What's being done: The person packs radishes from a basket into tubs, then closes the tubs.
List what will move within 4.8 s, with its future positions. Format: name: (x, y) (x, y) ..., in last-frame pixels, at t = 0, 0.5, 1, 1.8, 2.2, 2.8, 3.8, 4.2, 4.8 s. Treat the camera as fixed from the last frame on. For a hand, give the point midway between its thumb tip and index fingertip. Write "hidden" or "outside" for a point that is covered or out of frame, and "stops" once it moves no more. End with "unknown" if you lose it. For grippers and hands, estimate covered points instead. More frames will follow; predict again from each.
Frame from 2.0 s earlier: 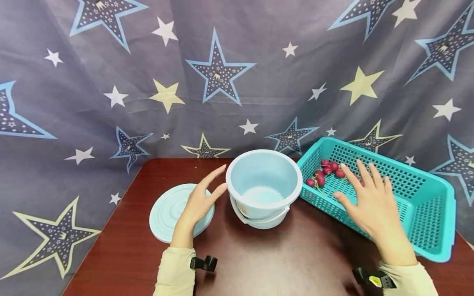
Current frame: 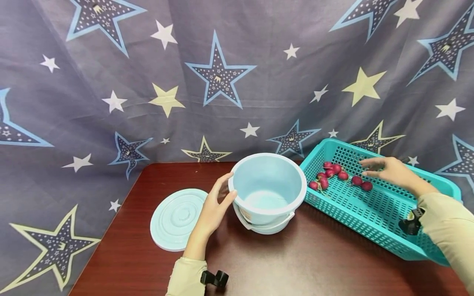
red radish: (367, 187) (367, 187) (366, 186) (370, 180) (368, 172) (360, 165) (302, 170) (280, 175) (270, 188)
right hand: (354, 167) (363, 177) (360, 184) (360, 180) (359, 170) (351, 164) (294, 171) (273, 175) (262, 188)

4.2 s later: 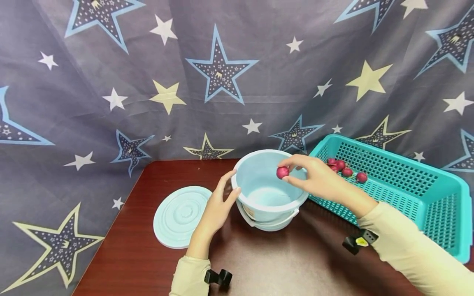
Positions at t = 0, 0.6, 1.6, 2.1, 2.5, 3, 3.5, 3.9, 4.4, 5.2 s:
red radish: (283, 173) (273, 185) (270, 189) stops
red radish: (361, 177) (361, 177) (361, 177) (361, 177) (361, 177) (361, 177) (361, 177) (360, 178) (361, 178) (368, 168)
right hand: (276, 173) (265, 186) (287, 163) (318, 147) (337, 148) (350, 160) (356, 171) (353, 176) (353, 178) (359, 168)

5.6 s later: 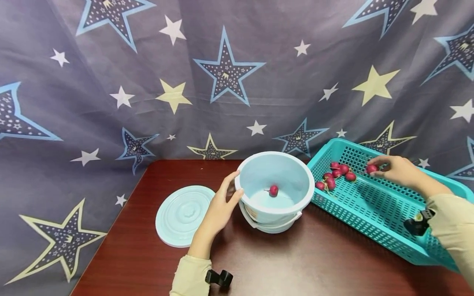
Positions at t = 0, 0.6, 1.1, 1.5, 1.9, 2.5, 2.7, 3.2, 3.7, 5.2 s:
red radish: (372, 169) (361, 166) (343, 166) (330, 167) (320, 166) (297, 172) (294, 172) (281, 180) (280, 183) hidden
right hand: (363, 169) (353, 165) (333, 167) (322, 168) (312, 168) (289, 171) (287, 173) (273, 181) (272, 184) (300, 159)

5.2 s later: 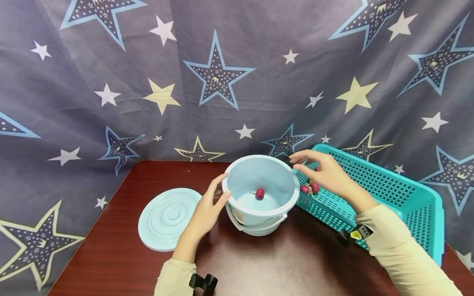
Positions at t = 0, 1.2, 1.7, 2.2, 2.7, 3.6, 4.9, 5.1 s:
red radish with stalks: (315, 187) (315, 187) (315, 187) (315, 187) (313, 186) (314, 184) (322, 172) (322, 170)
right hand: (287, 163) (314, 159) (316, 168) (309, 182) (308, 187) (308, 186) (315, 174) (315, 171)

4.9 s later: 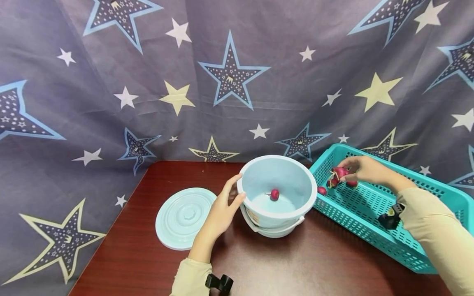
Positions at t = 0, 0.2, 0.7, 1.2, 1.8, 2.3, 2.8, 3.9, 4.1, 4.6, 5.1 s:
red radish with stalks: (341, 173) (342, 171) (339, 166) (330, 165) (304, 170) (285, 181) (285, 182) (281, 201) stops
right hand: (332, 175) (333, 171) (332, 165) (323, 163) (298, 169) (278, 181) (279, 183) (306, 160) (314, 158) (328, 163) (323, 179)

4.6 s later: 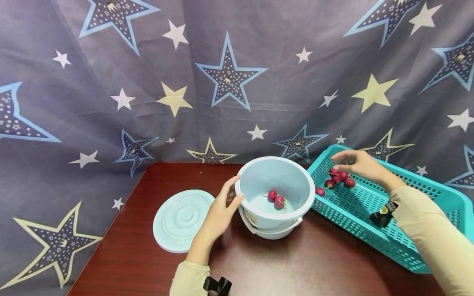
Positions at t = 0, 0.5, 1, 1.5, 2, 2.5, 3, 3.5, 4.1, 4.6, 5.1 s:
red radish: (320, 192) (320, 192) (320, 192) (320, 192) (320, 192) (321, 193) (321, 192) (323, 192) (329, 182) (335, 173) (334, 165)
right hand: (326, 164) (321, 180) (318, 188) (314, 191) (314, 192) (313, 190) (314, 191) (315, 189) (321, 180) (327, 170) (328, 163)

